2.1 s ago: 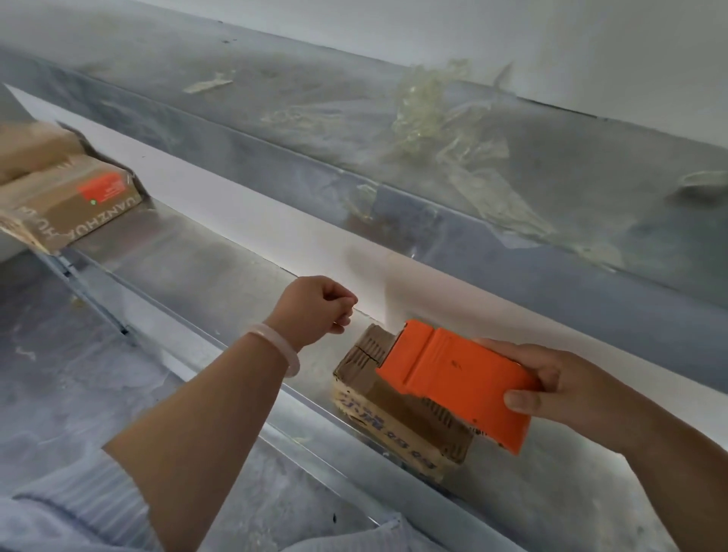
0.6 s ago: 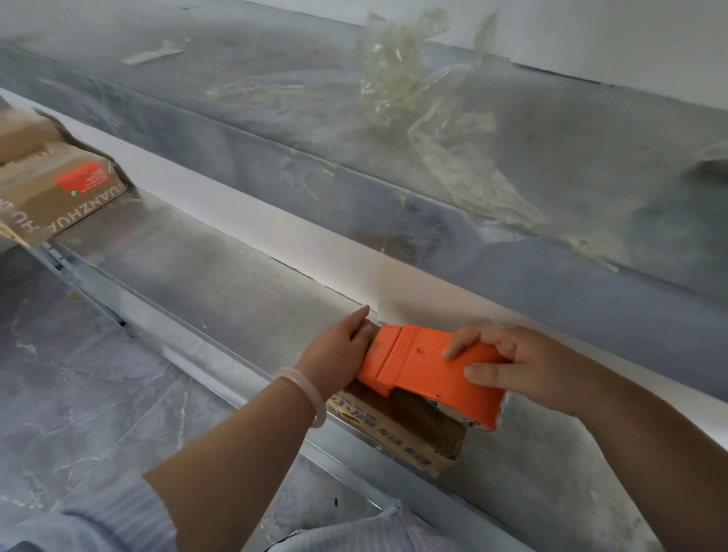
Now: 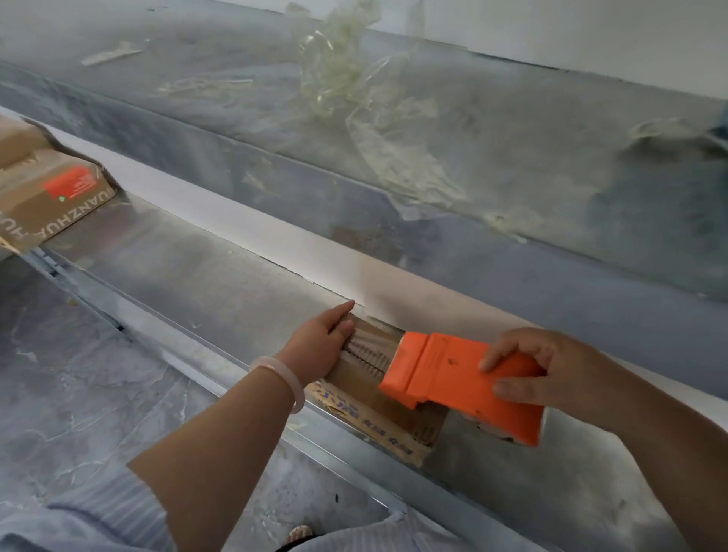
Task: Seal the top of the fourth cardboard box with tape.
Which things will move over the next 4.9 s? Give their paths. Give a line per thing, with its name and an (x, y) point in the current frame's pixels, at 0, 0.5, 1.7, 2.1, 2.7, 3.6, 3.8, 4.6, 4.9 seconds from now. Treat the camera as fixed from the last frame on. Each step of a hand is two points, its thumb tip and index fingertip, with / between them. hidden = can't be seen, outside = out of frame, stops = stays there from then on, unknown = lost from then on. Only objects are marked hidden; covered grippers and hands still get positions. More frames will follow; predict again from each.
orange tape dispenser: (466, 382) (514, 428) (530, 452) (531, 468) (532, 492) (553, 513) (567, 520) (492, 461) (562, 437)
left hand: (350, 318)/(353, 298) (352, 320)/(355, 298) (426, 380)/(432, 327) (420, 380)/(433, 329) (451, 395)/(429, 350) (449, 394)/(432, 350) (449, 394)/(432, 349) (448, 399)/(429, 356) (446, 395)/(433, 355)
right hand: (483, 390)/(483, 364) (585, 472)/(545, 426) (560, 492)/(535, 442) unknown

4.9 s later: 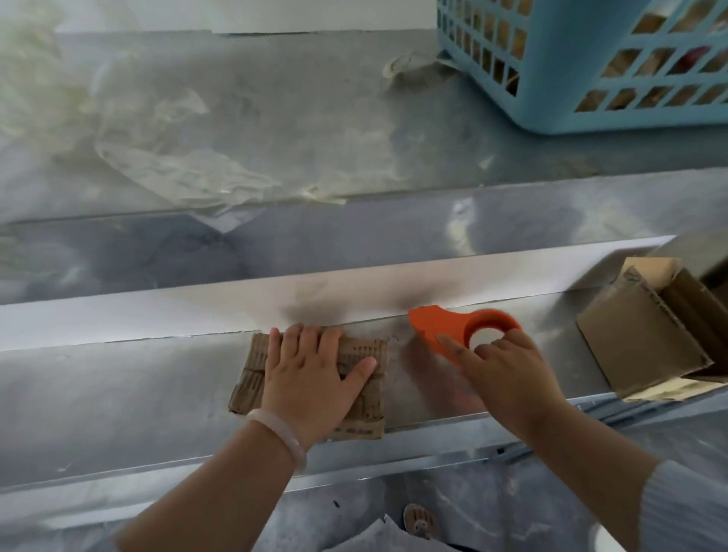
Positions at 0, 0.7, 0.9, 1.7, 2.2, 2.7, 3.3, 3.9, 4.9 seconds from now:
small cardboard box: (316, 385) (316, 385) (316, 385) (309, 387) (297, 392) stops
orange tape dispenser: (464, 331) (438, 353) (430, 360) stops
left hand: (370, 357)/(343, 331) (306, 388)/(304, 339) (304, 385)/(298, 350) (267, 352)/(243, 314) (289, 422)/(304, 375) (289, 421)/(293, 376) (288, 421)/(292, 383) (294, 424)/(291, 356) (296, 418)/(282, 336)
right hand: (481, 381)/(444, 328) (434, 412)/(423, 376) (376, 380)/(395, 339) (368, 342)/(356, 354) (313, 417)/(304, 367) (323, 412)/(318, 366) (323, 412)/(323, 378) (317, 417)/(314, 358) (322, 409)/(312, 362)

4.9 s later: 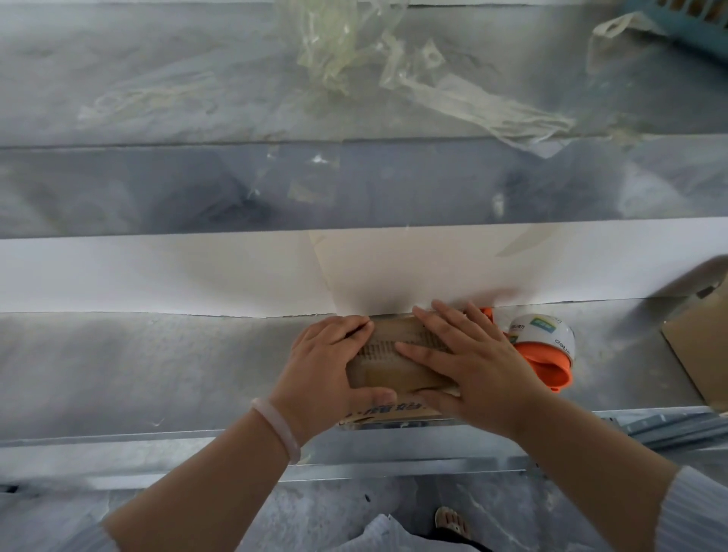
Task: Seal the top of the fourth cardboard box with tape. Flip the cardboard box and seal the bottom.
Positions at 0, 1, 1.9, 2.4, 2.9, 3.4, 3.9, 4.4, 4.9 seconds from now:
small cardboard box: (392, 366) (392, 366) (390, 369) (387, 370) (385, 375) (422, 364) (446, 371) stops
orange tape dispenser: (532, 349) (532, 349) (532, 349) (532, 349) (532, 349) (511, 353) (541, 351) (524, 340) (532, 365)
left hand: (398, 394)/(372, 315) (391, 389)/(382, 354) (342, 334)/(327, 298) (325, 327)/(341, 328) (389, 443)/(364, 360) (411, 424)/(396, 357) (433, 394)/(425, 365) (526, 347)/(523, 362) (491, 358)/(504, 369)
right hand: (416, 389)/(401, 343) (433, 386)/(425, 334) (439, 325)/(440, 306) (441, 316)/(453, 300) (420, 365)/(431, 311) (535, 377)/(551, 327) (538, 401)/(580, 358) (504, 412)/(533, 372) (578, 345)/(515, 356)

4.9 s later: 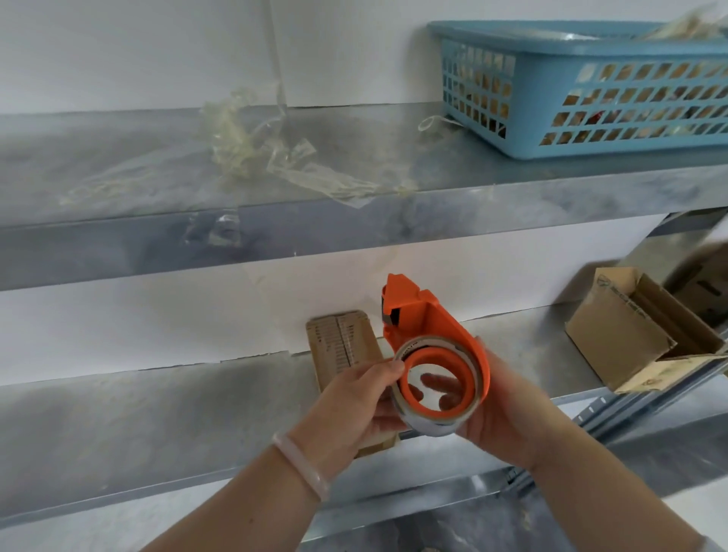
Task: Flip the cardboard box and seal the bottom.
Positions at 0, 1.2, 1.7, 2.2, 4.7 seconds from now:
orange tape dispenser: (432, 359) (395, 393) (402, 401) (464, 409) hidden
left hand: (404, 359)/(419, 369) (352, 328)/(363, 322) (347, 358)/(354, 333) (311, 374)/(322, 369) unknown
right hand: (463, 337)/(420, 354) (413, 438)/(389, 389) (423, 447)/(397, 410) (498, 452)/(451, 401) unknown

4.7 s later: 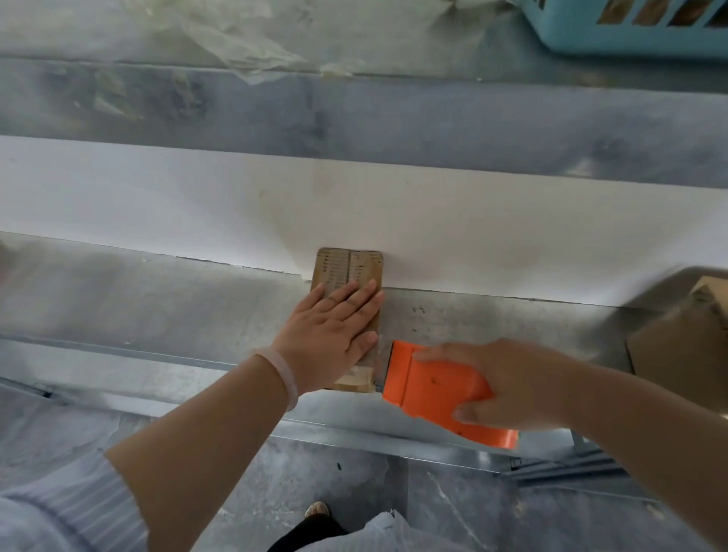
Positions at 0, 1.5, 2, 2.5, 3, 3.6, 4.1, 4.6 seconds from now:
orange tape dispenser: hidden (412, 399) (417, 404) (481, 313) (459, 335) stops

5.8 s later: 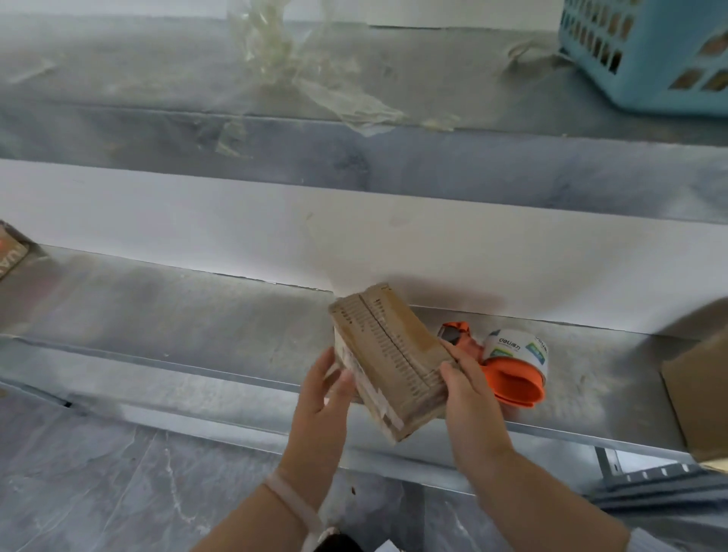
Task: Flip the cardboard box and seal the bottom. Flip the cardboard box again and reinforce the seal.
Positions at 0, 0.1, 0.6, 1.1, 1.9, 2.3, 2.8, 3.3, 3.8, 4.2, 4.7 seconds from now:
small cardboard box: (390, 360) (382, 370) (348, 347) (387, 349) (394, 353) stops
orange tape dispenser: (500, 363) (500, 363) (500, 363) (500, 363) (511, 374) (555, 354) (553, 370) (533, 407) (500, 424) (491, 416) (536, 442)
left hand: (353, 369)/(347, 341) (341, 352)/(303, 308) (345, 350)/(269, 304) (381, 398)/(355, 345) (428, 376)/(428, 358) (573, 369)/(562, 367) (520, 374)/(533, 374) (447, 284)/(488, 321) (440, 333)/(459, 331) (423, 317)/(434, 333) (341, 331)/(351, 337)
right hand: (440, 364)/(428, 341) (445, 363)/(426, 344) (421, 329)/(427, 305) (411, 357)/(420, 308) (511, 411)/(539, 379) (535, 427)/(562, 386) (584, 369)/(538, 362) (550, 459)/(550, 340) (522, 480)/(519, 387) (511, 462)/(504, 368) (567, 468)/(530, 385)

